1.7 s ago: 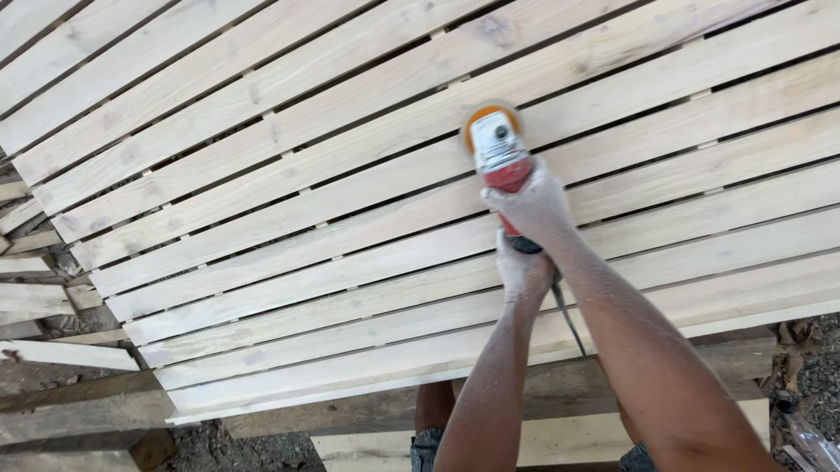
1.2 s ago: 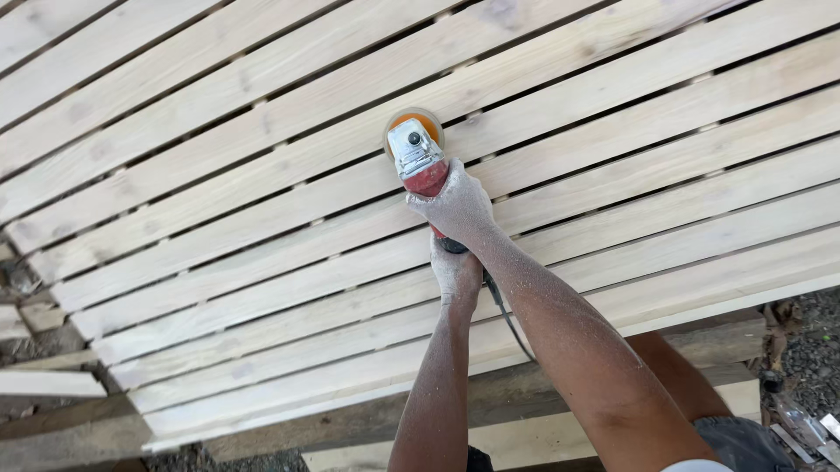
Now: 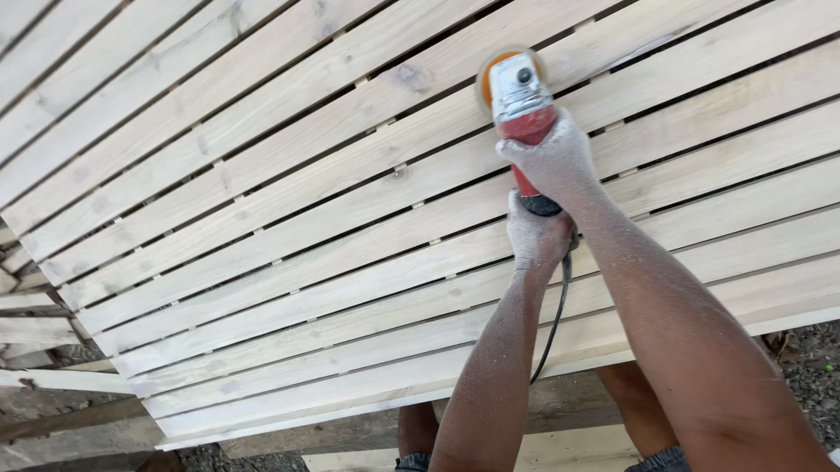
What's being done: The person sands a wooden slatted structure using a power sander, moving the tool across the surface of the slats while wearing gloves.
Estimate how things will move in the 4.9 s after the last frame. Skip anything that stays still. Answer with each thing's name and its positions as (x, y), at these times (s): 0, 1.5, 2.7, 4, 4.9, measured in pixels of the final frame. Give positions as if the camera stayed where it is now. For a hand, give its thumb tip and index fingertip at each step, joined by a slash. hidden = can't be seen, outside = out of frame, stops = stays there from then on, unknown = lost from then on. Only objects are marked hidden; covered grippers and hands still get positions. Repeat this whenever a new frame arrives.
red and silver power sander with orange disc: (525, 121) (472, 180) (548, 198) (446, 280) (524, 278)
left hand: (580, 201)/(544, 198) (531, 239)/(503, 226) (611, 268)/(576, 250) (494, 328)/(473, 314) (577, 333)/(548, 314)
right hand: (502, 148)/(533, 119) (458, 208)/(489, 180) (531, 226)/(566, 200) (431, 303)/(458, 280) (511, 301)/(538, 279)

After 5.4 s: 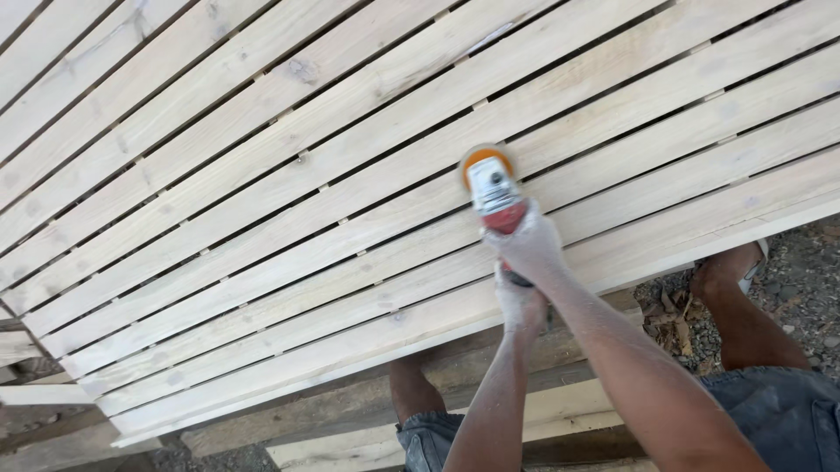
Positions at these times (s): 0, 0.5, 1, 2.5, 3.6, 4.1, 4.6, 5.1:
red and silver power sander with orange disc: (501, 211) (521, 198) (380, 269) (552, 118) (523, 91) (523, 67) (568, 27) (528, 92)
left hand: (553, 264)/(521, 251) (574, 260)/(535, 247) (439, 302)/(418, 293) (611, 170)/(571, 163) (586, 183)/(560, 163) (609, 151)/(570, 137) (647, 111)/(601, 101) (608, 143)/(573, 144)
right hand: (485, 234)/(512, 212) (501, 221)/(528, 198) (367, 292)/(392, 265) (542, 143)/(570, 113) (502, 122)/(537, 94) (510, 101)/(545, 70) (549, 71)/(583, 39) (530, 122)/(554, 94)

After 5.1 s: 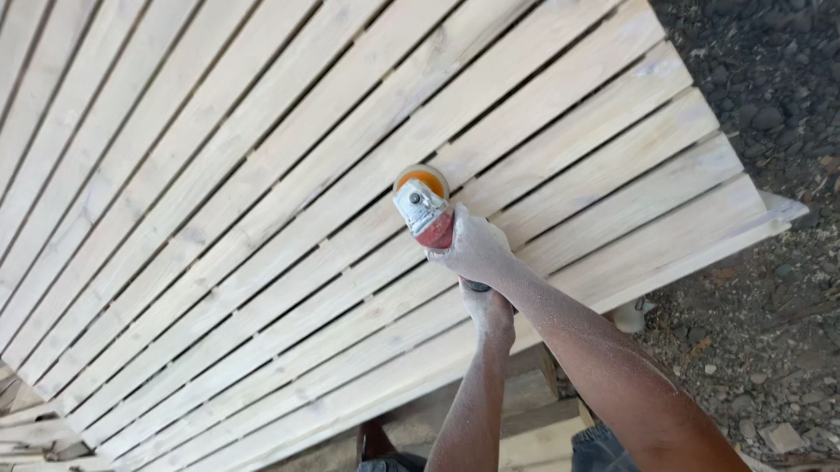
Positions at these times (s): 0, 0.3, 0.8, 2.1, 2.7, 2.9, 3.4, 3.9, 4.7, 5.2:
red and silver power sander with orange disc: (433, 226) (469, 209) (542, 119) (520, 191) (423, 251) (372, 285) (431, 223) (456, 183) (438, 155) (512, 90)
left hand: (503, 265)/(484, 258) (534, 255)/(507, 248) (598, 192)/(561, 189) (567, 247)/(547, 242) (471, 288)/(453, 280) (424, 307)/(413, 304) (483, 263)/(460, 256) (504, 242)/(484, 239) (493, 201)/(472, 196) (565, 154)/(535, 158)
right hand: (430, 256)/(456, 224) (460, 239)/(483, 209) (519, 149)/(545, 123) (499, 214)/(520, 191) (407, 274)/(429, 250) (363, 304)/(384, 276) (418, 243)/(440, 218) (439, 210)/(460, 185) (426, 180)/(452, 154) (494, 120)/(513, 99)

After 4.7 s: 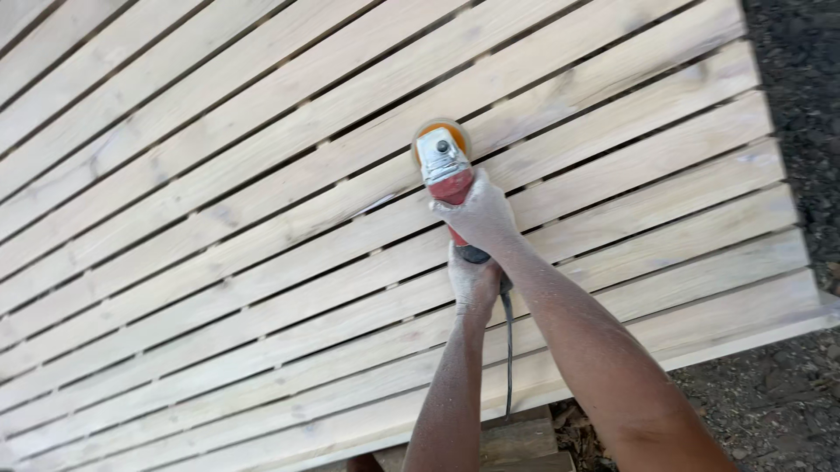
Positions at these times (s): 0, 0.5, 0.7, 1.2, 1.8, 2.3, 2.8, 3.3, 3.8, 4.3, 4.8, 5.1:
red and silver power sander with orange disc: (450, 181) (547, 129) (524, 133) (373, 206) (290, 247) (389, 213) (449, 163) (494, 148) (440, 144) (414, 155) (494, 131) (453, 162)
left hand: (507, 245)/(480, 233) (593, 211)/(556, 207) (578, 217)/(539, 213) (432, 259)/(409, 256) (342, 281)/(334, 272) (447, 268)/(423, 254) (513, 231)/(481, 218) (548, 244)/(514, 226) (505, 244)/(478, 224) (487, 242)/(459, 223) (547, 230)/(513, 210) (514, 244)/(487, 225)
right hand: (432, 207)/(465, 182) (523, 158)/(542, 137) (503, 160)/(521, 140) (362, 230)/(385, 207) (289, 268)/(314, 243) (377, 241)/(407, 216) (432, 193)/(466, 169) (469, 180)/(510, 159) (420, 183)/(464, 158) (400, 190)/(443, 154) (470, 167)/(509, 143) (434, 200)/(470, 171)

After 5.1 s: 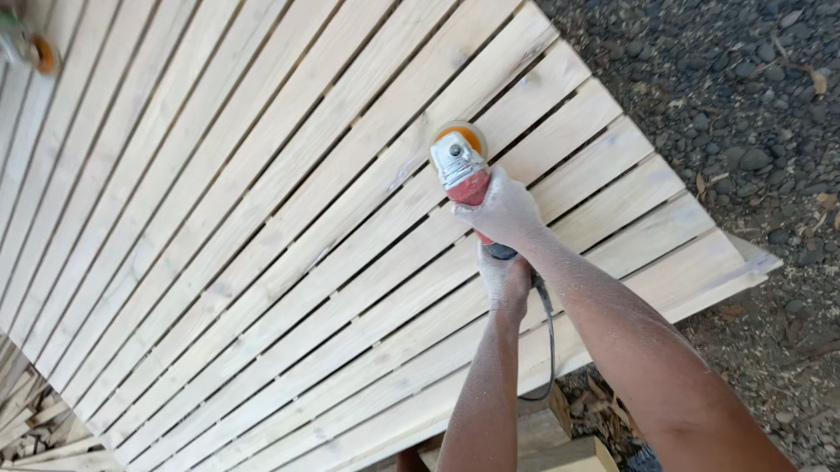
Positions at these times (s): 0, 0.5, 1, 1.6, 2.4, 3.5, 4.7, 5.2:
red and silver power sander with orange disc: (467, 181) (491, 183) (519, 184) (494, 246) (624, 281) (600, 274) (500, 347) (542, 329)
left hand: (534, 239)/(510, 228) (554, 244)/(520, 232) (582, 242)/(548, 232) (560, 287)/(535, 274) (665, 348)/(621, 321) (632, 344)/(591, 312) (520, 415)/(495, 377) (549, 404)/(523, 369)
right hand: (456, 213)/(486, 185) (477, 209)/(506, 188) (504, 211)/(532, 188) (486, 272)/(512, 246) (601, 291)/(627, 278) (575, 285)/(600, 275) (478, 354)/(505, 348) (519, 335)/(543, 332)

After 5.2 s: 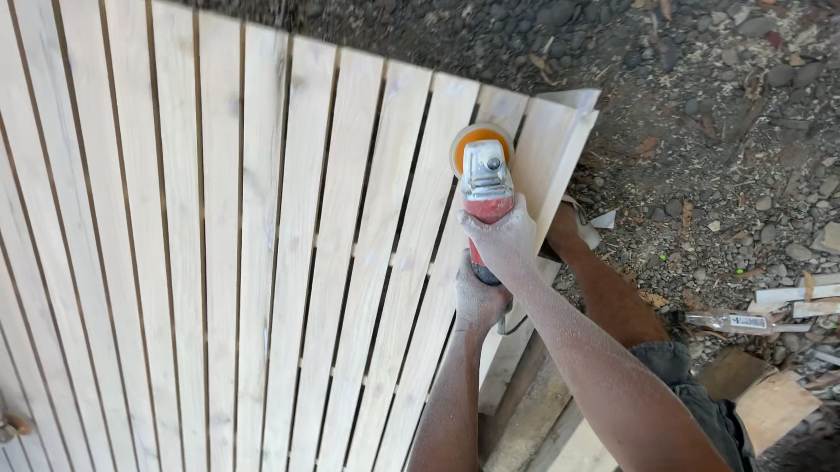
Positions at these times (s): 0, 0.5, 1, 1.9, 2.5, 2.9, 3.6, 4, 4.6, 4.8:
red and silver power sander with orange disc: (488, 202) (475, 209) (488, 201) (496, 214) (506, 197) (478, 245) (503, 203) (531, 149) (493, 199) (499, 210)
left hand: (524, 273)/(492, 251) (508, 282)/(478, 256) (511, 283)/(482, 261) (512, 291)/(482, 267) (519, 274)/(490, 248) (501, 310)/(475, 291) (532, 274)/(500, 254) (560, 236)/(522, 216) (525, 267)/(497, 255) (527, 273)/(497, 258)
right hand: (463, 216)/(492, 205) (452, 218)/(482, 211) (462, 211)/(492, 204) (467, 220)/(495, 211) (481, 201)/(506, 191) (453, 252)/(477, 242) (475, 218)/(502, 200) (503, 162)/(528, 145) (469, 217)/(495, 199) (473, 226)/(494, 205)

